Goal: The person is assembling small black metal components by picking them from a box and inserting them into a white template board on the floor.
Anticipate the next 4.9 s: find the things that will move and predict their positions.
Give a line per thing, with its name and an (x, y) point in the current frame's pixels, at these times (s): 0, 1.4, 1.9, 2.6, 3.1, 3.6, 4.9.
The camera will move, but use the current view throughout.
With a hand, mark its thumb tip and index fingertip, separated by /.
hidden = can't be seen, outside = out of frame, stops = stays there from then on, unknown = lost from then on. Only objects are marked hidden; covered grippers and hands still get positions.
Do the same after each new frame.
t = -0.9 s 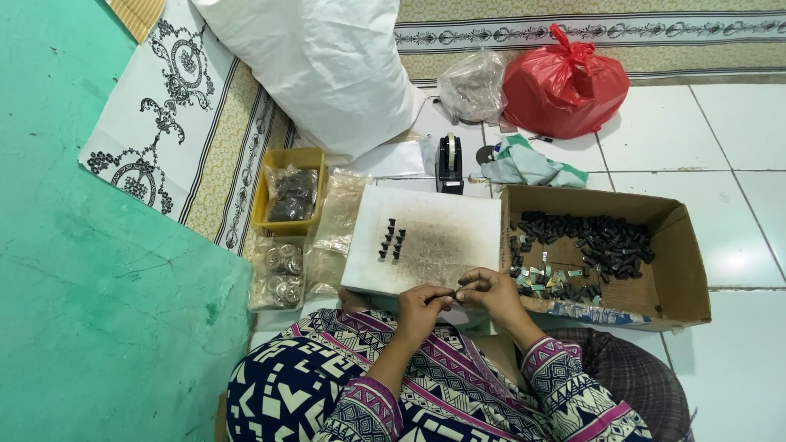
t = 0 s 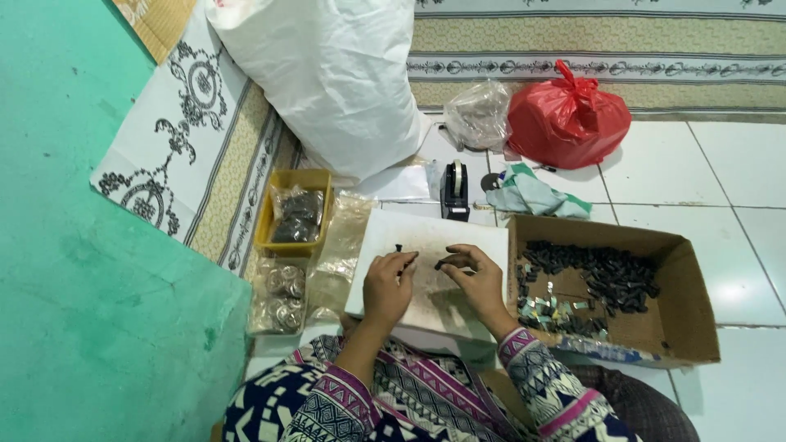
small black metal component: (438, 264) (410, 243) stops
small black metal component: hidden hidden hidden hidden (520, 296) (454, 336) (450, 323)
left hand: (412, 263)/(417, 255) (495, 290)/(499, 280) (588, 296)/(591, 288) (584, 291)/(578, 279) (527, 304)/(526, 298) (447, 348)/(446, 334) (450, 331)/(449, 322)
right hand: (444, 269)/(450, 248) (609, 297)/(611, 285) (606, 289)/(601, 280) (582, 276)/(587, 265) (521, 302)/(526, 268) (465, 341)/(456, 307) (453, 325)/(454, 294)

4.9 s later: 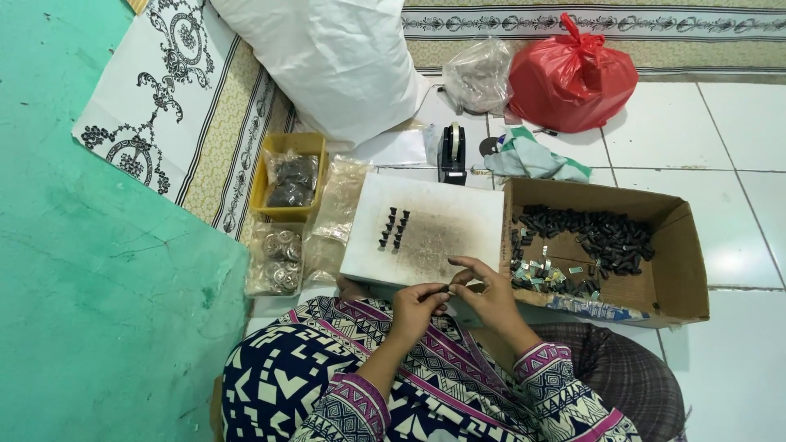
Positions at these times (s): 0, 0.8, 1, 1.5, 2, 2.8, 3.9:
small black metal component: (446, 289) (430, 269) (422, 261) (409, 255) stops
left hand: (446, 297)/(445, 289) (428, 276)/(428, 264) (421, 270)/(420, 254) (414, 264)/(406, 248) stops
right hand: (448, 290)/(450, 260) (434, 277)/(438, 248) (426, 266)/(428, 239) (413, 241)/(409, 216) (417, 245)/(410, 214) (418, 238)/(421, 198) (411, 239)/(417, 193)

